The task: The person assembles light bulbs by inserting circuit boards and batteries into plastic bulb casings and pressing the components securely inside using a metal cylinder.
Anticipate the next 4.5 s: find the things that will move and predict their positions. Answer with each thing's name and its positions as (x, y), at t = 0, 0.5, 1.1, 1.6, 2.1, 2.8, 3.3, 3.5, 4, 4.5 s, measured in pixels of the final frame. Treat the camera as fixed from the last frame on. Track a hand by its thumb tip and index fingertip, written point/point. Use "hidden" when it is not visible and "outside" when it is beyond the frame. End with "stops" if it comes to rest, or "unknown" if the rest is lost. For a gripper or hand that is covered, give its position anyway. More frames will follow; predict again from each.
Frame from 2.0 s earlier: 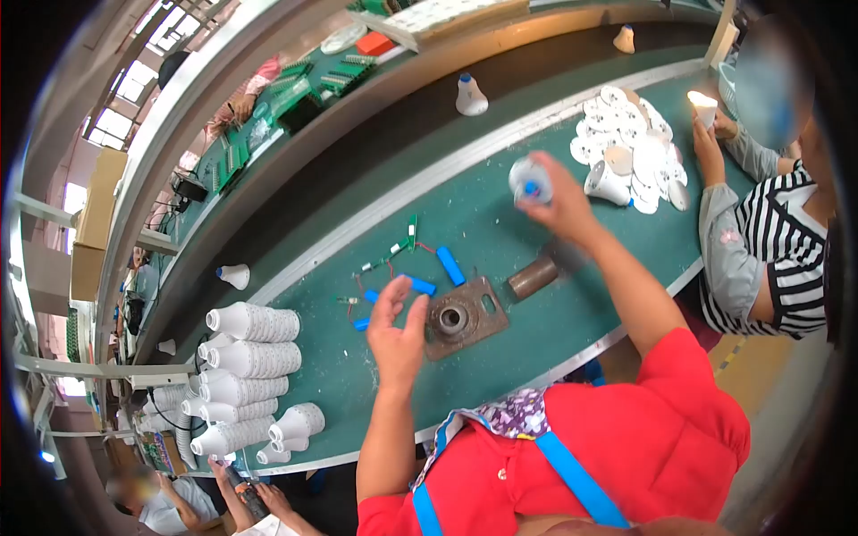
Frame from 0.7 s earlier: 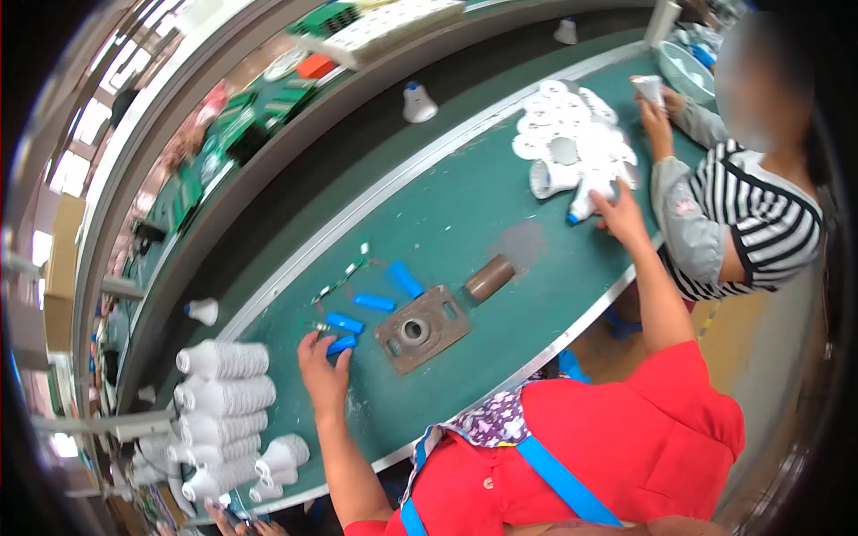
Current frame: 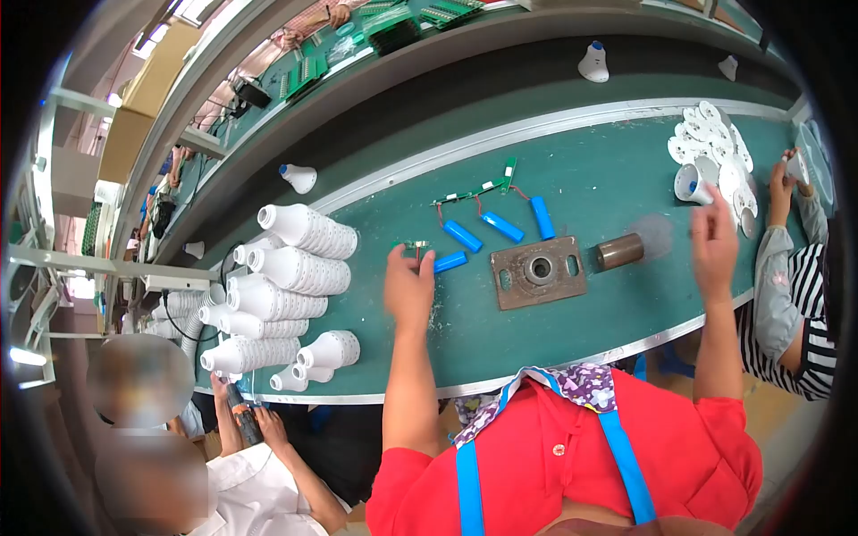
white plastic bulb casing: (315, 373) (315, 373) (315, 373) (327, 345) (355, 350) (485, 343) (497, 346) stops
blue battery wired to circuit board: (448, 261) (475, 314) (529, 331) (537, 334) (528, 359) (537, 365) (542, 369) (542, 369) stops
left hand: (429, 258)/(400, 246) (473, 314)/(460, 301) (306, 385)/(283, 387) (341, 341)/(321, 335) (329, 366)/(340, 343) (450, 343)/(460, 324) (482, 364)/(469, 331) stops
right hand: (696, 212)/(704, 188) (479, 297)/(478, 292) (523, 287)/(512, 303) (527, 293)/(518, 309) (503, 337)/(492, 341) (507, 354)/(499, 348) (511, 345)/(510, 362) (513, 347)/(510, 364) (510, 342)/(502, 353) (513, 337)/(507, 356)

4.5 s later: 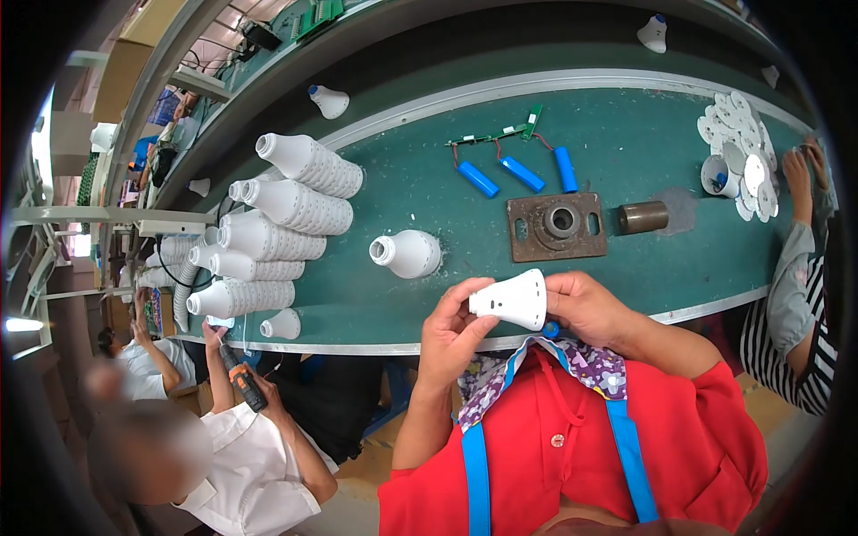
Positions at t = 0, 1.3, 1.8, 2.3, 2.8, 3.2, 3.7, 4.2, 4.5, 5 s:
white plastic bulb casing: (513, 300) (488, 286) (482, 279) (491, 292) (478, 312) (469, 317) (483, 309) (573, 217) (562, 208) (568, 212)
blue battery wired to circuit board: (550, 330) (528, 304) (550, 255) (525, 292) (500, 306) (495, 297) (497, 297) (584, 221) (579, 219) (571, 215)
left hand: (495, 322)/(486, 282) (448, 303)/(454, 285) (440, 305)/(440, 276) (459, 312)/(465, 299) (440, 306)/(459, 284) (437, 309)/(456, 287) (446, 303)/(458, 286) (545, 219)/(549, 203) (542, 209)/(551, 203) (566, 205)/(563, 190)
right hand: (530, 291)/(520, 312) (542, 295)/(537, 286) (549, 263)/(536, 261) (533, 321)/(523, 278) (530, 335)/(517, 300) (527, 331)/(514, 295) (528, 332)/(522, 310) (607, 246)/(602, 221) (598, 245)/(595, 229) (596, 160)/(584, 140)

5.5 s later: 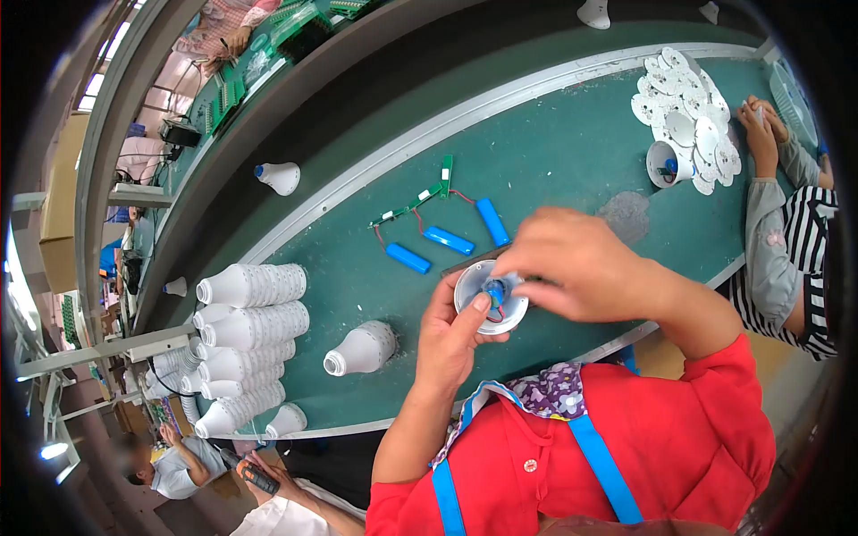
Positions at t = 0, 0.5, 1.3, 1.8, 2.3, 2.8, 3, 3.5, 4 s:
brown metal cylinder: (590, 239) (590, 239) (590, 239) (590, 239) (590, 239) (590, 239) (590, 239) (590, 239) (594, 261)
left hand: (480, 294)/(479, 270) (486, 300)/(482, 273) (482, 295)/(478, 271) (481, 299)/(479, 273) (487, 298)/(483, 273) (486, 295)/(483, 269) (488, 295)/(484, 269) (472, 298)/(479, 267) (506, 312)/(481, 277)
right hand: (523, 286)/(505, 264) (511, 300)/(501, 291) (520, 270)/(497, 248) (510, 306)/(501, 293) (494, 279)/(497, 263) (483, 285)/(480, 282) (483, 284)/(477, 279) (556, 281)/(545, 218) (602, 298)/(603, 251)

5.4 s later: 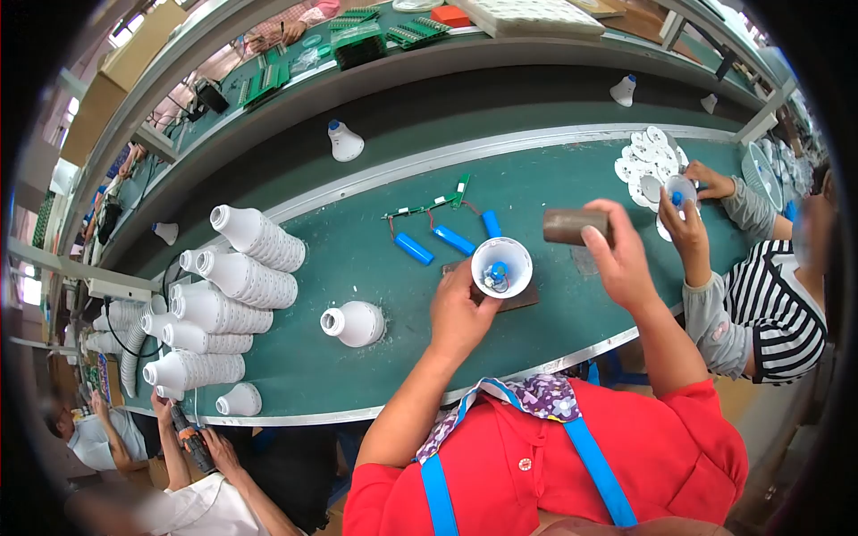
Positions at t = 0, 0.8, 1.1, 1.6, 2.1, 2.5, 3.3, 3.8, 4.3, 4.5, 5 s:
white plastic bulb casing: (501, 268) (483, 224) (553, 233) (487, 251) (498, 270) (494, 271) (493, 269) (496, 271) (510, 196) (558, 195) (642, 190)
blue battery wired to circuit board: (499, 272) hidden hidden (476, 257) (495, 275) (494, 275) (495, 274) (495, 273) hidden hidden hidden
brown metal cylinder: (576, 226) (576, 262) (575, 261) (574, 258) (568, 263) (572, 266) (514, 268) (571, 262) stops
left hand: (498, 291)/(487, 257) (481, 243)/(482, 229) (561, 252)/(552, 233) (497, 280)/(475, 252) (492, 292)/(484, 263) (493, 294)/(482, 264) (491, 297)/(480, 263) (491, 290)/(482, 262) (512, 217)/(510, 209) (565, 205)/(557, 209) (498, 173)/(478, 153)
right hand: (586, 232)/(588, 213) (584, 262)/(597, 238) (561, 278)/(573, 227) (595, 276)/(604, 240) (577, 278)/(580, 245) (577, 288)/(590, 239) (526, 292)/(523, 250) (578, 264)/(580, 248) (591, 271)/(599, 247) (599, 269)/(609, 245) (618, 254)/(624, 237)

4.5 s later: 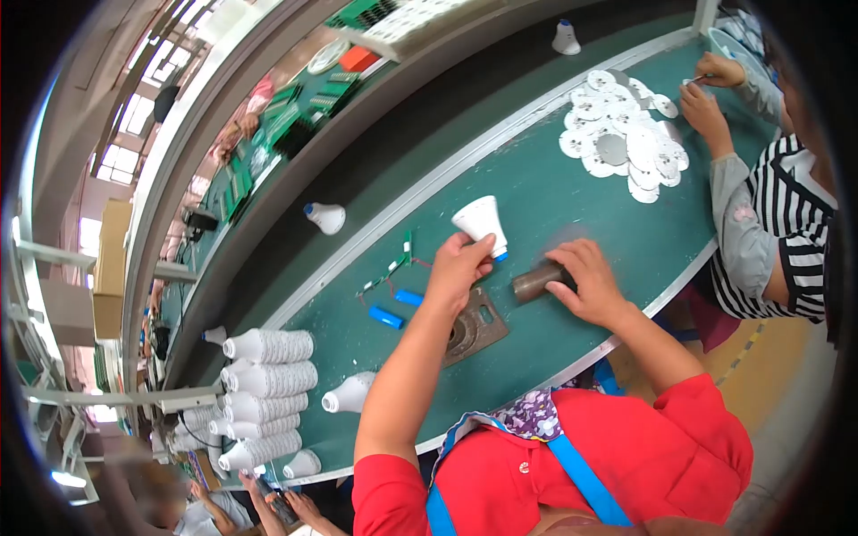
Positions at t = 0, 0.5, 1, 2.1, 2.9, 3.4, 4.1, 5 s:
white plastic bulb casing: (483, 225) (589, 163) stops
white plastic bulb casing: (350, 394) (350, 394) (350, 394) (343, 395) (414, 388) (428, 377) (440, 376) (448, 381)
blue battery wired to circuit board: (444, 276) (444, 276) (451, 274) (483, 393) (427, 378) (430, 380) (495, 394) (488, 403)
left hand: (491, 235)/(491, 238) (428, 222)/(403, 211) (408, 251)/(407, 242) (336, 398)/(319, 385) (373, 382)/(397, 362) (391, 381)/(405, 360) (432, 399)/(418, 374) (438, 401)/(426, 377)
right hand: (555, 284)/(556, 255) (576, 257)/(576, 235) (559, 247)/(554, 226) (449, 362)/(446, 371) (445, 382)/(441, 374) (444, 386)/(441, 377) (449, 376)/(449, 385) (451, 379)/(447, 388)

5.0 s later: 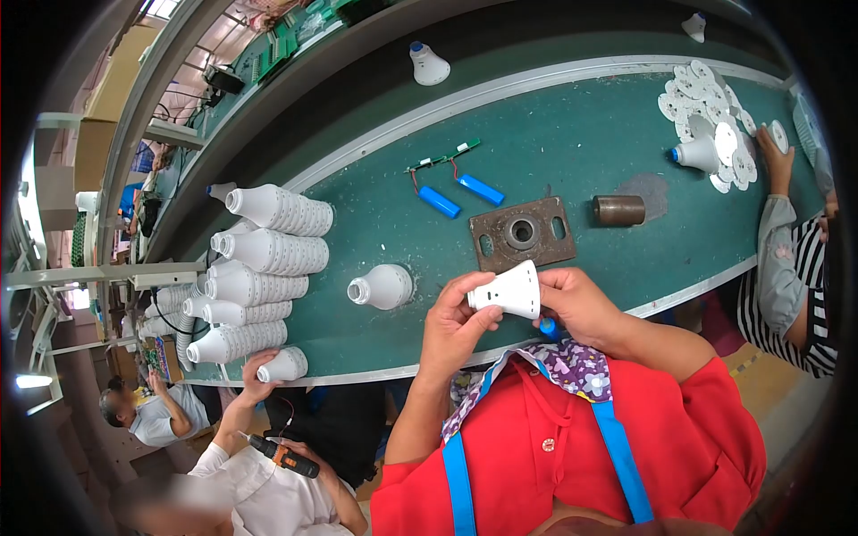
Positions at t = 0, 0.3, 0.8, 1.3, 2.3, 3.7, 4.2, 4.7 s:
white plastic bulb casing: (508, 291) (511, 295) (507, 295) (507, 283) (479, 269) (480, 310) (520, 268) (510, 224)
blue battery wired to circuit board: (548, 327) (547, 330) (544, 323) (538, 308) (525, 277) (496, 298) (535, 260) (520, 233)
left hand: (497, 310)/(490, 279) (499, 315)/(493, 283) (495, 317)/(489, 282) (475, 304)/(468, 274) (443, 290)/(445, 260) (457, 297)/(479, 278) (499, 260)/(503, 236) (504, 236)/(511, 223)
right hand: (525, 286)/(512, 297) (528, 290)/(513, 300) (533, 296)/(511, 296) (527, 304)/(512, 286) (534, 270)/(515, 298) (529, 328)/(516, 303) (560, 293)/(554, 268) (552, 248)/(545, 233)

